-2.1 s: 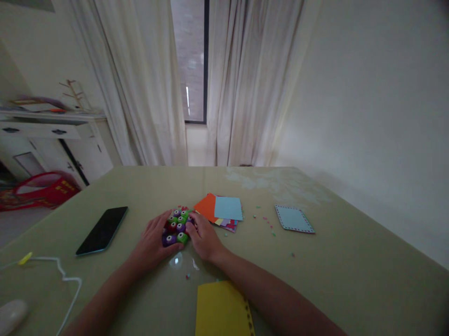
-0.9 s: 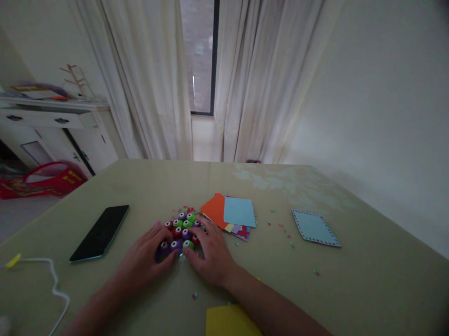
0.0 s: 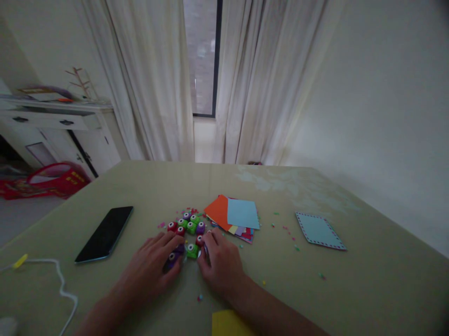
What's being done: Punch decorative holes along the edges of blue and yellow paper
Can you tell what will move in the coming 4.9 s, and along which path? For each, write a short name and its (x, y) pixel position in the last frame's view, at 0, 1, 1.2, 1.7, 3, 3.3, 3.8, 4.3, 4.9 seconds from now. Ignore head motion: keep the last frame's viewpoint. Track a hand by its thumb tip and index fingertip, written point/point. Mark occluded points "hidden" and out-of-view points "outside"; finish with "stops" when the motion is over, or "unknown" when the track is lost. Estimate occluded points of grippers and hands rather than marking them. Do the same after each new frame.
purple craft punch: (178, 251) (178, 265) (178, 265) (178, 265) (178, 264) (170, 264) (174, 266) (178, 268) (174, 272)
purple craft punch: (170, 259) (161, 257) (159, 256) (159, 256) hidden hidden hidden hidden hidden
green craft punch: (192, 251) (192, 251) (192, 251) (192, 251) (192, 251) (192, 251) (192, 251) (192, 251) (183, 233)
white cable: (62, 292) (62, 292) (76, 256) (80, 250) (61, 293) stops
left hand: (178, 257)/(186, 244) (181, 218)/(183, 215) (186, 213)/(192, 215) (188, 212)/(188, 205) (185, 264)/(181, 253) (173, 260)/(177, 252) (168, 254)/(171, 250) (169, 245)/(180, 231) (172, 245)/(181, 236)
right hand: (204, 250)/(199, 244) (200, 232)/(197, 228) (198, 234)/(196, 229) (195, 235)/(195, 228) (196, 235)/(197, 228) (197, 233)/(199, 226) (205, 235)/(197, 231) (176, 289)/(168, 283) (189, 255)/(182, 236)

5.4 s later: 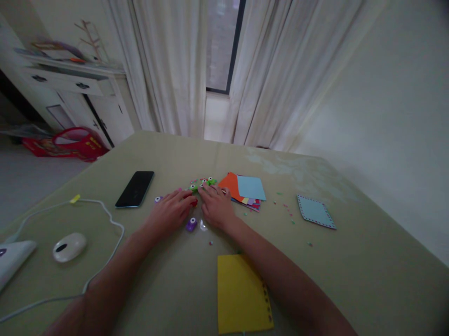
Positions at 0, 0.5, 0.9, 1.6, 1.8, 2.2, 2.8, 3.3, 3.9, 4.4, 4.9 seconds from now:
red craft punch: hidden hidden (201, 205) hidden hidden hidden hidden hidden (206, 197) stops
purple craft punch: (192, 224) (192, 224) (192, 224) (185, 217) (185, 213) (183, 209) (186, 204) (194, 203) (195, 201) (199, 200) (199, 200)
left hand: (189, 205)/(196, 202) (188, 212)/(204, 205) (172, 194)/(173, 185) (192, 214)/(191, 201) (191, 209)/(189, 199) (191, 209)/(187, 189) (191, 202)/(184, 185) (202, 202)/(196, 185) (193, 208)/(185, 182) (193, 205)/(180, 182) (191, 206)/(182, 191)
right hand: (203, 202)/(196, 189) (213, 207)/(212, 202) (207, 208)/(208, 196) (202, 215)/(200, 207) (202, 214)/(201, 206) (202, 214)/(203, 201) (207, 205)/(207, 199) (207, 203)/(206, 196) (207, 201)/(208, 192) (214, 202)/(214, 192) (214, 205)/(213, 195)

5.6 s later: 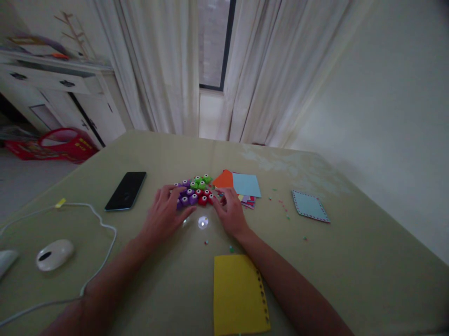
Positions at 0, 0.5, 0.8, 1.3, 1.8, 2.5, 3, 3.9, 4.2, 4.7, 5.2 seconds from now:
yellow paper sheet: (240, 293) (226, 264) (218, 249) (215, 251) (214, 250) (214, 242) stops
red craft punch: (211, 198) (211, 198) (211, 198) (212, 198) (235, 212) (249, 208) (239, 215) (238, 216) (237, 217) stops
left hand: (194, 208)/(189, 193) (220, 264)/(221, 244) (214, 244)/(213, 230) (212, 242)/(214, 227) (210, 240)/(212, 228) (209, 232)/(211, 217) (213, 232)/(213, 232) (213, 232)/(214, 231) (214, 233)/(214, 231) (212, 234)/(217, 222) (215, 256)/(223, 232)
right hand: (215, 197)/(214, 190) (239, 212)/(237, 207) (235, 214)/(234, 209) (211, 202)/(211, 195) (233, 214)/(229, 210) (245, 214)/(245, 206) (237, 221)/(235, 214) (236, 222)/(234, 216) (235, 223)/(233, 217) (234, 225)/(231, 217) (235, 221)/(231, 214)

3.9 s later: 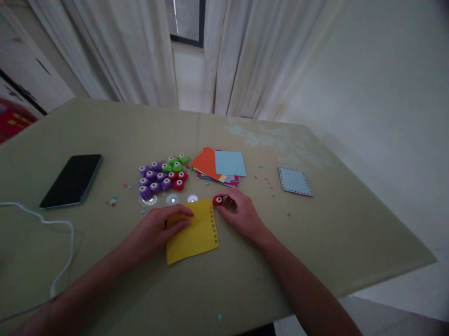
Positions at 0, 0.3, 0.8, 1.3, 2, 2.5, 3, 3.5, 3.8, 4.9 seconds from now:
left hand: (190, 220)/(192, 217) (190, 221)/(192, 217) (190, 221)/(196, 207) (194, 244)/(203, 217) (195, 243)/(204, 217) stops

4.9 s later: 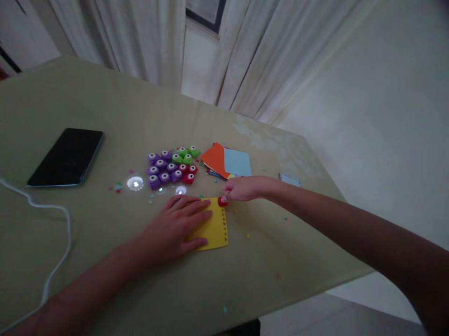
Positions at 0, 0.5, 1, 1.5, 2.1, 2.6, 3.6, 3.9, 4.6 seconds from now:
red craft punch: (222, 202) (224, 201) (223, 203) (229, 197) (253, 192) (264, 186) stops
red craft punch: (189, 179) (189, 179) (189, 179) (189, 179) (189, 179) (189, 179) (233, 189) (228, 193) (225, 198)
left hand: (206, 238)/(214, 215) (205, 237)/(214, 215) (205, 237)/(213, 214) (204, 238)/(214, 214) (202, 245)/(216, 217) (197, 234)/(217, 216) (208, 241)/(215, 208) (207, 247)/(215, 212) (206, 245)/(216, 211)
right hand: (222, 202)/(232, 202) (223, 202)/(233, 204) (220, 201)/(230, 198) (225, 197)/(224, 192) (247, 189)/(251, 193) (257, 182)/(258, 179) (228, 192)/(230, 190) (225, 199)/(224, 194) (225, 204)/(224, 198)

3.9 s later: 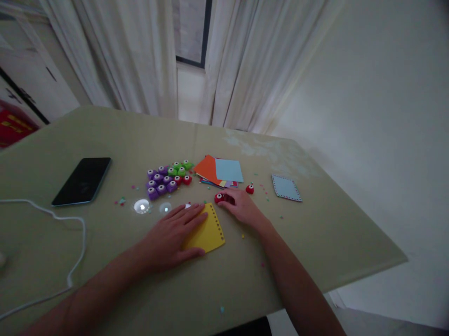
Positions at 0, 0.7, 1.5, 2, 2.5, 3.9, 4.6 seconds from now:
yellow paper sheet: (200, 231) (200, 230) (201, 229) (201, 228) (201, 230) (196, 231) (192, 214)
red craft punch: (220, 198) (217, 202) (218, 202) (216, 206) (218, 207) (214, 207) (213, 211)
left hand: (202, 249)/(208, 216) (201, 247)/(208, 214) (201, 247)/(208, 216) (201, 247)/(208, 216) (202, 249)/(209, 218) (191, 242)/(202, 242) (189, 228)/(200, 218)
right hand: (217, 204)/(216, 199) (217, 209)/(216, 203) (218, 209)/(216, 203) (217, 211)/(214, 207) (219, 212)/(215, 206) (218, 208)/(211, 204) (217, 213)/(212, 208)

